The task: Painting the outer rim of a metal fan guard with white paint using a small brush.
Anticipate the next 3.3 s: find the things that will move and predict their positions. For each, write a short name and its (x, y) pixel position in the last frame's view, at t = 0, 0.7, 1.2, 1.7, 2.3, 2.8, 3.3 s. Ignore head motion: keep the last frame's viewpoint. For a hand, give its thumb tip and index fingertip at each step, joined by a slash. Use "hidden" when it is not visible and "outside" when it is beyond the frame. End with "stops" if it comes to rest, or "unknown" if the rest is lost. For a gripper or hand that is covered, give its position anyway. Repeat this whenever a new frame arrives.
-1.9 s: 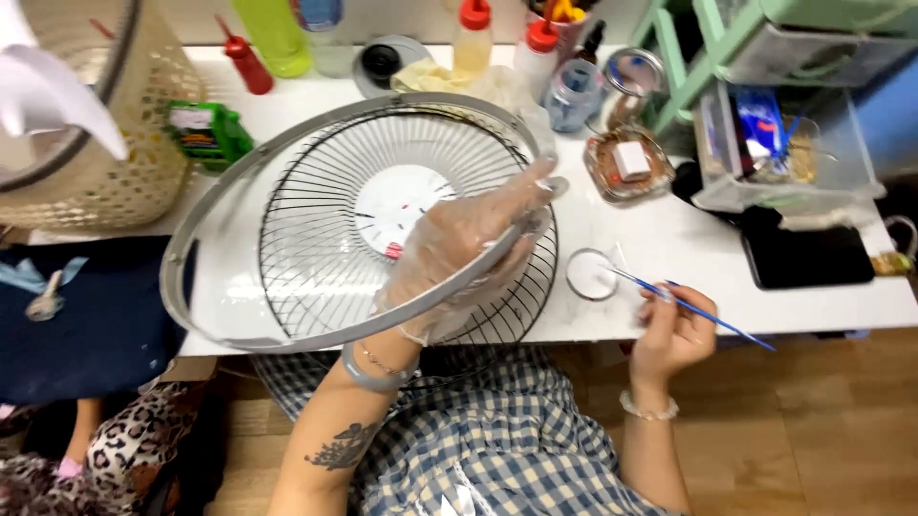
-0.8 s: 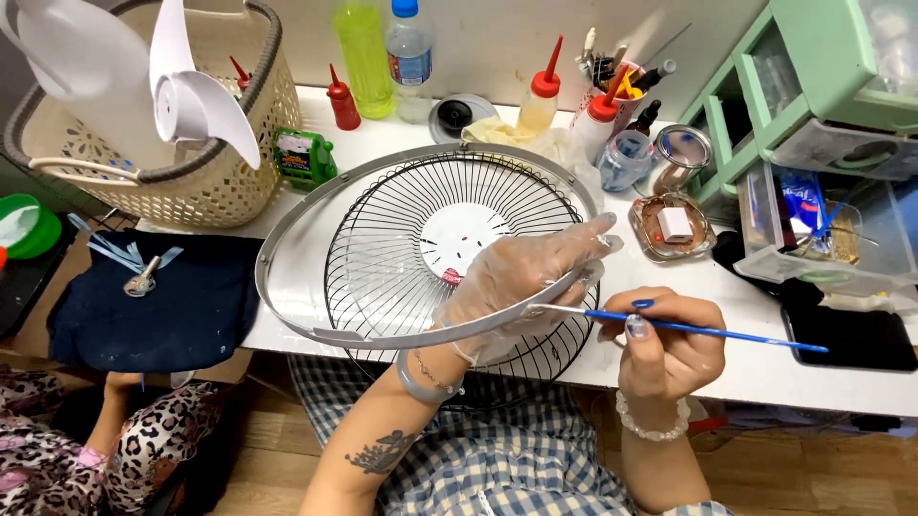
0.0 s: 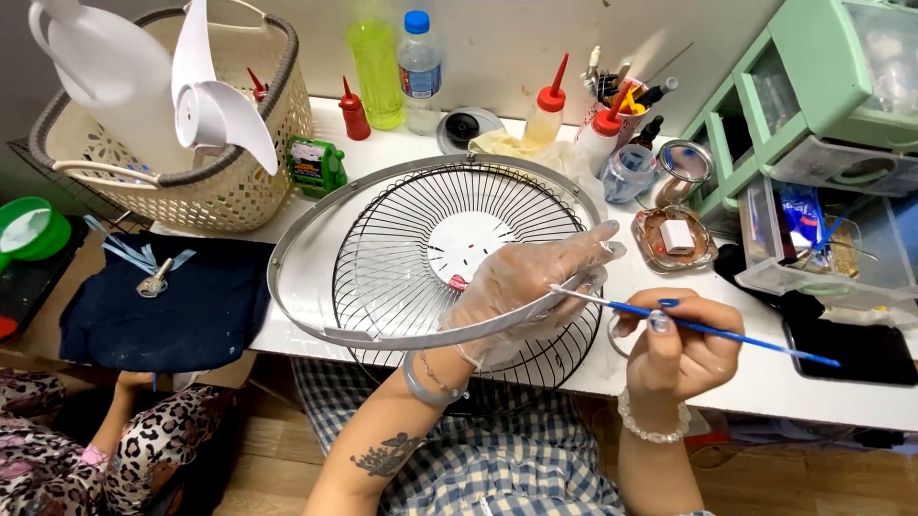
gray fan guard rim ring: (436, 252) (439, 250) (503, 229) (470, 235) (447, 245) (436, 229) (399, 208)
small blue paintbrush: (694, 325) (709, 335) (702, 305) (698, 288) (686, 326) (743, 337) (699, 360)
left hand: (589, 278)/(619, 250) (592, 286)/(624, 246) (595, 234)/(619, 263) (601, 273)/(636, 250) (596, 271)/(624, 236) (582, 249)/(591, 241) (552, 225)/(557, 193)
right hand: (659, 314)/(669, 314) (671, 324)/(688, 321) unknown

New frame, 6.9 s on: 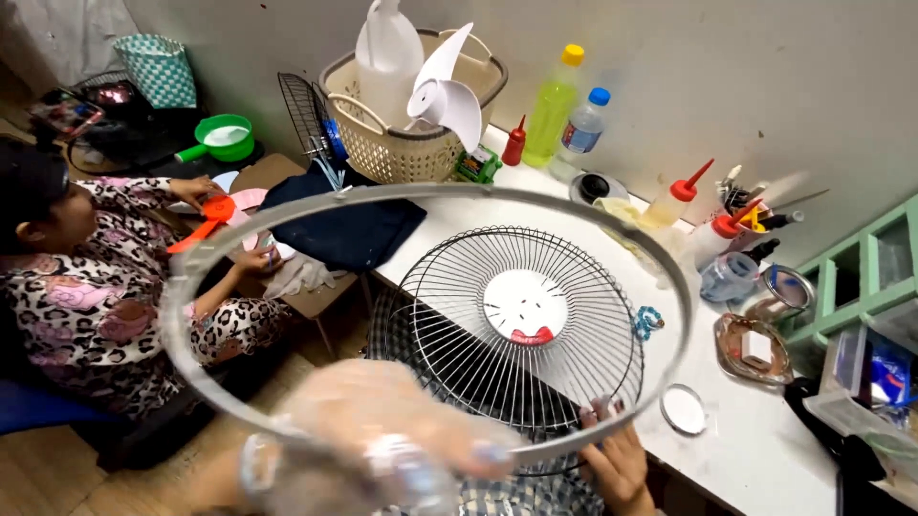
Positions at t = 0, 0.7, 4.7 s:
gray fan guard rim ring: (426, 324) (536, 269) (564, 274)
small blue paintbrush: hidden (606, 418) (690, 382)
black wire fan guard with white cat-face center: (525, 308) (526, 297) (545, 270)
left hand: (439, 491)/(480, 469) (578, 356)/(597, 352) (588, 359)/(607, 350)
right hand: (582, 453)/(576, 434) (570, 426)/(578, 412) (638, 353)/(658, 354)

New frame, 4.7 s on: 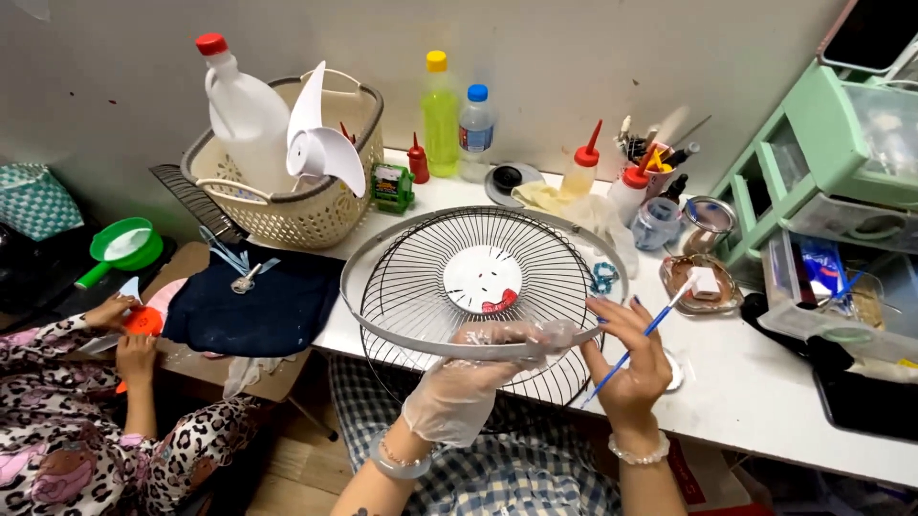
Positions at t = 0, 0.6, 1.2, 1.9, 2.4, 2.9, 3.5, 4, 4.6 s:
gray fan guard rim ring: (485, 281) (487, 276) (471, 258) (460, 257) (458, 260) (477, 261) stops
small blue paintbrush: (638, 341) (632, 354) (687, 401) (728, 391) (727, 392) (744, 401) (588, 365) (589, 360) (591, 356)
left hand: (535, 358)/(551, 340) (564, 332)/(595, 270) (595, 311)/(626, 276) (608, 306)/(611, 292) (606, 301)/(604, 294) (601, 296)/(603, 289) (602, 295)/(610, 280) (604, 299)/(614, 285) (611, 335)/(612, 288)
right hand: (584, 329)/(600, 325) (568, 344)/(591, 335) (674, 422)/(668, 385) (726, 374)/(713, 373) (728, 380)/(714, 377) (727, 399)/(744, 395) (554, 356)/(564, 344) (555, 351)/(564, 342) (559, 347)/(566, 341)

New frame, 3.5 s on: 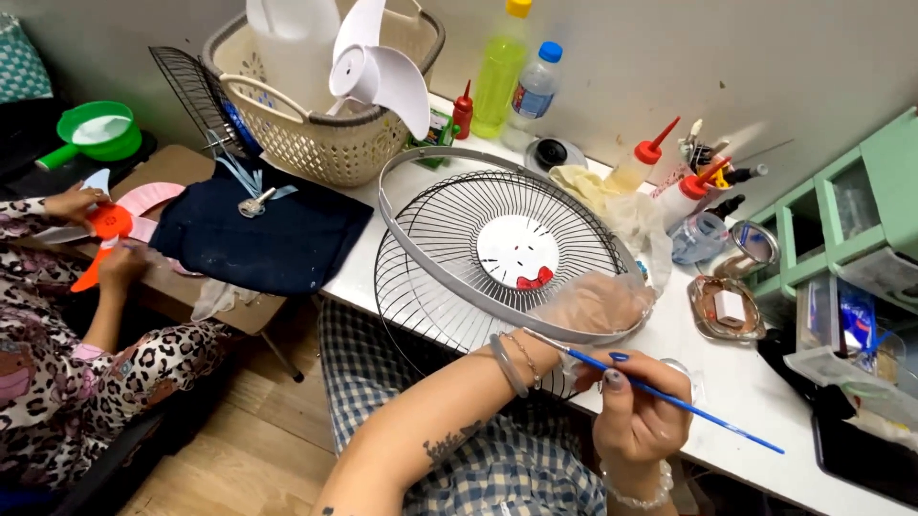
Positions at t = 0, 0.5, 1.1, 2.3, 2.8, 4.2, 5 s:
small blue paintbrush: (653, 390) (655, 385) (655, 380) (666, 396) (673, 380) (658, 403) (652, 386)
left hand: (636, 305)/(647, 292) (639, 311)/(650, 298) (637, 347)/(647, 300) (632, 306)/(642, 294) (635, 324)/(650, 295) (633, 313)/(648, 297) (626, 305)/(650, 291)
right hand: (614, 372)/(626, 361) (616, 367)/(627, 358) (621, 362)/(628, 357) (638, 379)/(646, 373) (637, 359)/(645, 351) (628, 387)/(643, 378) (626, 371)/(638, 363)

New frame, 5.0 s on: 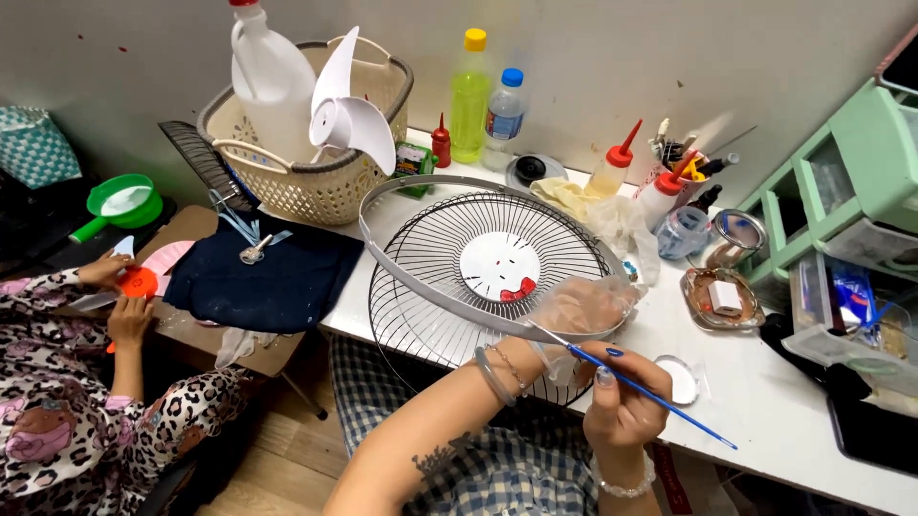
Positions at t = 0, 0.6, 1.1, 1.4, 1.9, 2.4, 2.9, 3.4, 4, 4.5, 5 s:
small blue paintbrush: (631, 384) (621, 388) (742, 405) (755, 425) (742, 415) (736, 415) (768, 424) (781, 431) (687, 372) (673, 376) (667, 362)
left hand: (615, 308)/(638, 292) (613, 310)/(637, 286) (623, 312)/(637, 299) (639, 307)/(629, 303) (640, 308)/(641, 301) (635, 314)/(637, 299) (634, 316)/(638, 301) (636, 314)/(634, 299) (611, 309)/(630, 292) stops
right hand: (604, 372)/(616, 362) (594, 379)/(603, 366) (717, 388)/(720, 387) (730, 405)/(728, 402) (720, 397)/(717, 390) (718, 399)/(711, 392) (747, 408)/(745, 404) (757, 409)/(751, 417) (671, 375)/(671, 367) (645, 368)/(644, 368) (635, 351)/(632, 354)

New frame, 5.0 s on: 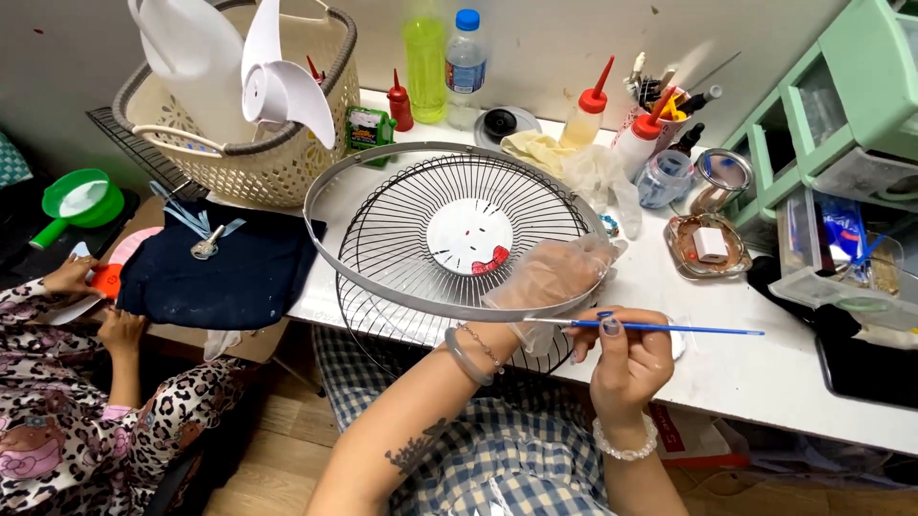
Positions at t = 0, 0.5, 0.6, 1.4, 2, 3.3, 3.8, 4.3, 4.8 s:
small blue paintbrush: (645, 327) (654, 336) (642, 332) (642, 334) (631, 342) (616, 362) (668, 349) (651, 345) (679, 342)
right hand: (612, 318)/(610, 321) (625, 326)/(619, 333) (613, 323)/(606, 329) (612, 322)/(608, 325) (600, 331)/(600, 334) (584, 347)/(584, 349) (635, 333)/(637, 335) (618, 328)/(619, 333) (652, 335)/(655, 328)

